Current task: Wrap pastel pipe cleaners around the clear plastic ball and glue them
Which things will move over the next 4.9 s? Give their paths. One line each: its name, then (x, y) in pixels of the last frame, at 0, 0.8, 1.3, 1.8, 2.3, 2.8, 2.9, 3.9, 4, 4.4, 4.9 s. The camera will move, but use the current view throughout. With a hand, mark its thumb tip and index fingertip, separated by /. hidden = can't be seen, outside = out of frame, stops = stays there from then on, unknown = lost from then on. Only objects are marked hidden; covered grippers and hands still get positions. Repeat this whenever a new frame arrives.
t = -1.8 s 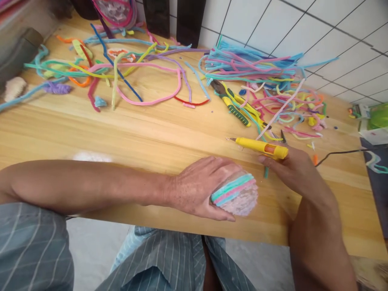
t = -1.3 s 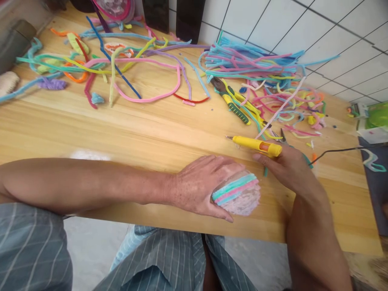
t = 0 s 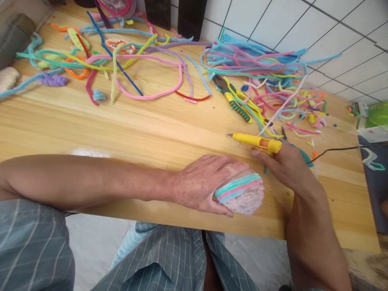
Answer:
pipe-cleaner-wrapped plastic ball: (241, 191) (241, 191) (241, 191) (241, 191) (241, 191) (242, 193) (242, 194) (241, 193) (242, 194) (240, 182) (234, 153)
yellow hot glue gun: (259, 143) (258, 142) (259, 142) (258, 142) (258, 141) (258, 141) (258, 141) (258, 141) (258, 141) (273, 139) (334, 150)
left hand: (232, 220)/(248, 172) (234, 220)/(249, 172) (233, 220)/(248, 172) (233, 220)/(250, 174) (233, 220)/(250, 174) (232, 219)/(252, 174) (232, 217)/(252, 174) (232, 219)/(252, 174) (232, 218)/(253, 176) (232, 206)/(249, 160) (229, 178)/(238, 132)
right hand: (252, 149)/(258, 154) (253, 150)/(263, 154) (253, 150)/(261, 154) (251, 149)/(260, 154) (251, 149)/(260, 154) (251, 150)/(264, 157) (251, 150)/(263, 157) (250, 149)/(264, 158) (249, 149)/(263, 158) (258, 147)/(258, 148) (309, 161)/(296, 158)

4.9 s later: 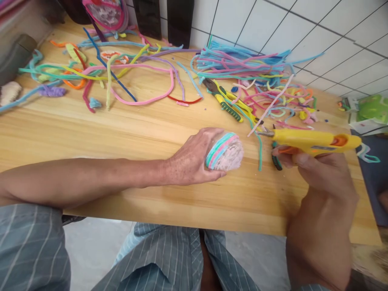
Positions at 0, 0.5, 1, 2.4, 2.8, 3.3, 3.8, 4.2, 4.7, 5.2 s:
pipe-cleaner-wrapped plastic ball: (224, 151) (225, 150) (223, 150) (223, 151) (223, 151) (224, 156) (223, 154) (227, 168) (228, 184) (228, 185)
yellow hot glue gun: (315, 142) (294, 153) (300, 152) (295, 145) (298, 143) (303, 131) (297, 143) (289, 128) (263, 133) (264, 133)
left hand: (222, 175)/(227, 131) (219, 174)/(234, 132) (225, 175)/(225, 128) (226, 174)/(228, 130) (226, 175)/(228, 131) (225, 182)/(232, 137) (226, 179)/(231, 134) (224, 197)/(238, 149) (221, 210)/(242, 165) (222, 210)/(241, 165)
right hand: (292, 154)/(283, 152) (273, 165)/(272, 164) (279, 163)/(270, 155) (278, 151)/(280, 156) (277, 149)/(276, 152) (280, 144)/(282, 141) (274, 152)/(273, 153) (275, 138)/(279, 143) (261, 143)/(265, 143) (262, 143)/(264, 142)

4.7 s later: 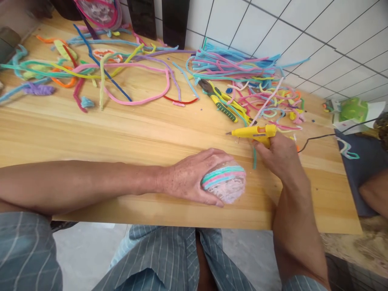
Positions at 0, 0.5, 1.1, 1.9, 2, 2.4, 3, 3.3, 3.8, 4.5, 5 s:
right hand: (254, 142)/(259, 142) (256, 142)/(258, 141) (256, 142)/(260, 142) (258, 142)/(266, 143) (258, 142)/(265, 143) (258, 142)/(265, 144) (258, 143)/(263, 145) (259, 143)/(265, 143) (260, 142)/(269, 143) (258, 144)/(265, 142) (258, 143)/(263, 143)

